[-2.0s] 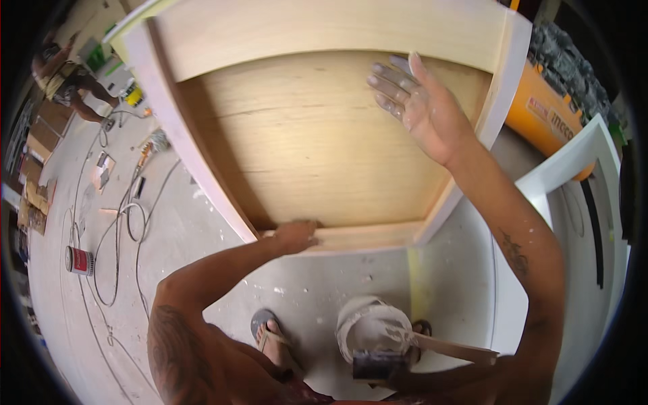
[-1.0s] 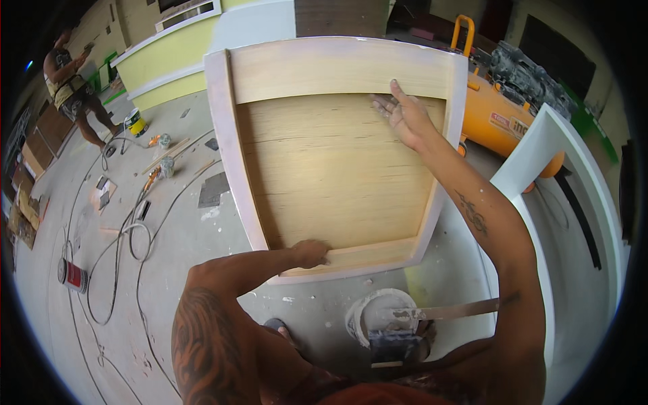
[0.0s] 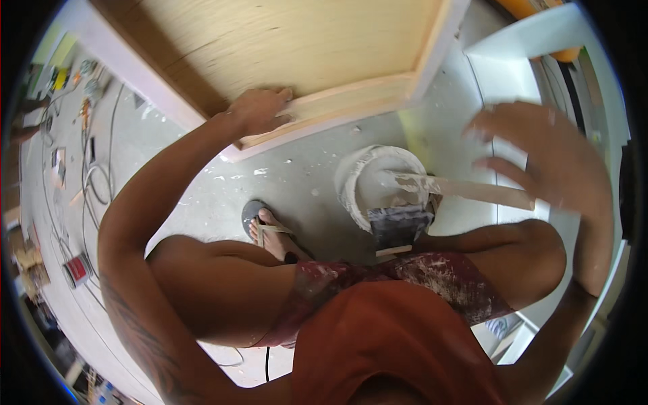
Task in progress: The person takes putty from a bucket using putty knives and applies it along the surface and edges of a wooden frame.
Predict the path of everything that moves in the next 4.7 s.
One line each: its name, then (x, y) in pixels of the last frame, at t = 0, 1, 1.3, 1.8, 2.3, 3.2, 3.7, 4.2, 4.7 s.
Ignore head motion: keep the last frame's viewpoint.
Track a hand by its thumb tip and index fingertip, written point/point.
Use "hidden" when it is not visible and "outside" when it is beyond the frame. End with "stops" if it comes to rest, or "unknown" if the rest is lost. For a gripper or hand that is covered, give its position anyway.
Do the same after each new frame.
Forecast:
metal putty knife with pale wooden grip: (394, 231) (378, 222) (374, 85) (181, 17) (244, 163) (233, 141) (230, 140) (230, 137) (121, 137)
metal putty knife with putty-crusted grip: (419, 220) (422, 153) (420, 111) outside hidden hidden hidden hidden (62, 157)
left hand: (286, 118)/(282, 105) (306, 200)/(293, 195) (353, 99)/(362, 99) (152, 19)/outside (225, 166)/(231, 145) (214, 139)/(225, 126) (211, 137)/(221, 123) (211, 135)/(223, 120) (111, 148)/(121, 126)
right hand: (487, 169)/(482, 137) (396, 221)/(394, 210) (413, 98)/(402, 95) outside unknown

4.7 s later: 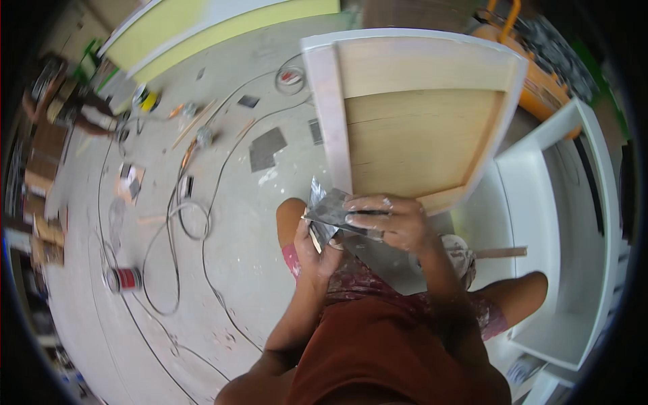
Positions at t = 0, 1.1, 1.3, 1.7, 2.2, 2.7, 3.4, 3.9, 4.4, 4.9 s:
metal putty knife with pale wooden grip: (320, 208) (267, 250) (265, 242) (276, 238) (261, 237) (266, 211) (303, 220) (425, 209) (486, 226) (465, 213)
metal putty knife with putty-crusted grip: (342, 211) (300, 195) (304, 204) (314, 206) (268, 240) (271, 234) (324, 240) (387, 214) (428, 196) (419, 214)
white putty bucket with wooden stirring stick: (456, 260) (456, 260) (456, 260) (456, 260) (456, 260) (441, 260) (487, 231) stops
left hand: (307, 212)/(320, 200) (245, 251)/(253, 237) (247, 242)/(255, 234) (255, 238)/(267, 227) (261, 234)/(266, 234) (291, 223)/(288, 234) (272, 219)/(291, 209) (382, 217)/(384, 213) (415, 210)/(405, 185) (416, 207)/(413, 198)
right hand: (367, 222)/(350, 211) (314, 191)/(309, 189) (316, 208)/(313, 202) (313, 218)/(311, 215) (369, 235)/(359, 237) (403, 269)/(406, 265) (418, 235)/(419, 236) (437, 212)/(442, 203) (497, 229)/(497, 221) (480, 207)/(478, 200)

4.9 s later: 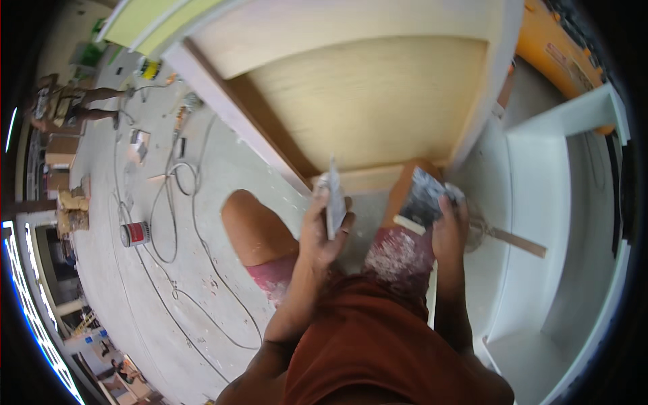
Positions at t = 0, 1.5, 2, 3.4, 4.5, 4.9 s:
metal putty knife with pale wooden grip: (422, 200) (470, 210) (467, 227) (467, 221) (491, 290) (512, 266)
metal putty knife with putty-crusted grip: (333, 198) (334, 217) (357, 219) (355, 210) (479, 240) (484, 263)
left hand: (327, 191)/(331, 178) (317, 209)/(329, 201) (345, 206)/(356, 203) (342, 198)/(354, 195) (486, 218)/(493, 229) (494, 237)/(502, 242)
right hand: (444, 198)/(446, 187) (480, 214)/(476, 202) (471, 225)/(479, 222) (470, 217)/(473, 216) (484, 286)/(488, 287) (502, 281)/(503, 268)

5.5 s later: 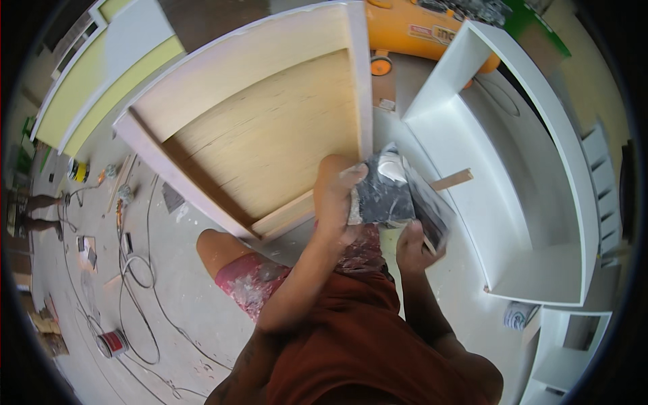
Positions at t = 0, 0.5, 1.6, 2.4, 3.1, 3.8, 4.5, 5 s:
metal putty knife with pale wooden grip: (428, 208) (354, 185) (288, 170) (237, 131) (159, 113) (156, 111) (162, 110) (159, 116)
metal putty knife with putty-crusted grip: (381, 189) (298, 221) (190, 231) (232, 237) (252, 240) (254, 236) stops
left hand: (360, 169)/(374, 164) (267, 204)/(286, 193) (184, 254)/(182, 225) (246, 252)/(232, 229) (261, 253)/(249, 231) (263, 248)/(252, 225) stops
right hand: (425, 221)/(441, 197) (349, 197)/(348, 176) (302, 175)/(296, 162) (251, 139)/(241, 130) (175, 102)/(156, 112) (172, 95)/(152, 111) (179, 94)/(159, 106) (176, 103)/(156, 115)

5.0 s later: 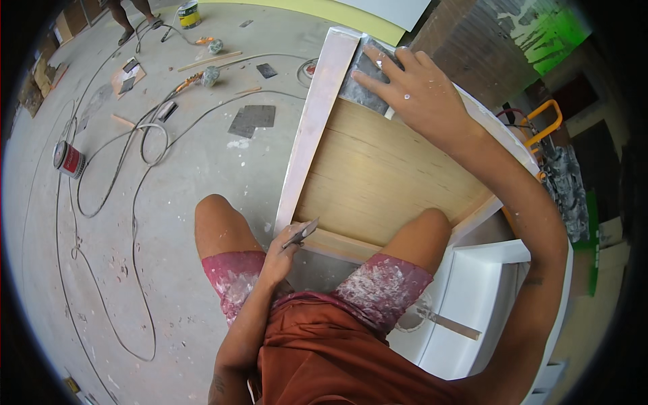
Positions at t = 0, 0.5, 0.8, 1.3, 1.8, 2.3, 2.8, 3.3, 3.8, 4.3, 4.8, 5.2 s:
metal putty knife with pale wooden grip: (370, 77) (417, 97) (449, 114) (463, 169) (446, 187) (409, 208) (387, 89) (368, 82) (382, 90) (447, 127) (438, 195) (407, 154)
metal putty knife with putty-crusted grip: (301, 235) (306, 231) (308, 232) (359, 221) (355, 210) (323, 212) (293, 232) (293, 233) (295, 229) (308, 230) (370, 211) (343, 239)
left hand: (296, 249)/(308, 225) (300, 246)/(311, 223) (299, 247)/(308, 226) (336, 202)/(351, 198) (331, 202)/(347, 185) (305, 230)/(335, 202) (283, 237)/(291, 219) (283, 237)/(289, 219) (287, 233)/(293, 216) (299, 234)/(309, 218) (344, 193)/(362, 189) (307, 222)/(327, 206)
right hand: (395, 88)/(369, 73) (442, 112)/(416, 90) (476, 132)/(448, 110) (470, 196)/(466, 157) (436, 206)/(437, 185) (416, 221)/(411, 194) (401, 111)/(377, 98) (383, 105)/(355, 93) (394, 116)/(373, 99) (458, 153)/(438, 134) (445, 221)/(436, 194) (419, 179)/(393, 161)

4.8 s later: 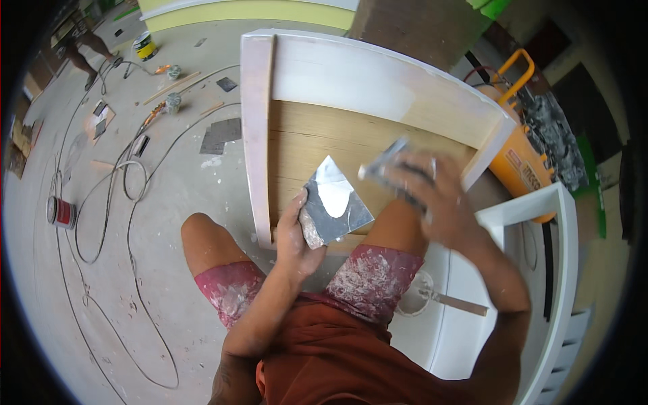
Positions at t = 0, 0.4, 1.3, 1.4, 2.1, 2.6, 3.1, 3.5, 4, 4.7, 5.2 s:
metal putty knife with pale wooden grip: (397, 174) (353, 138) (328, 64) (355, 70) (364, 247) (313, 77) (307, 78) (391, 97) (383, 262) (354, 250) (432, 111)
metal putty knife with putty-crusted grip: (333, 205) (306, 238) (306, 246) (306, 244) (310, 217) (311, 251) (311, 249) (315, 240) (324, 226) (318, 236) (297, 241)
left hand: (301, 191)/(321, 183) (265, 228)/(287, 208) (282, 236)/(297, 228) (284, 235)/(299, 228) (280, 207)/(304, 195) (273, 243)/(296, 229) (280, 241)/(299, 230) (287, 228)/(304, 220) (293, 209)/(319, 204) (295, 263)/(342, 249) (286, 263)/(300, 234)
right hand: (413, 200)/(391, 174) (374, 161)/(338, 149) (347, 86)/(314, 78) (376, 93)/(347, 82) (355, 258)/(343, 237) (331, 105)/(306, 96) (324, 100)/(300, 98) (406, 123)/(383, 114) (366, 261)/(364, 241) (371, 247)/(358, 235) (435, 134)/(441, 98)

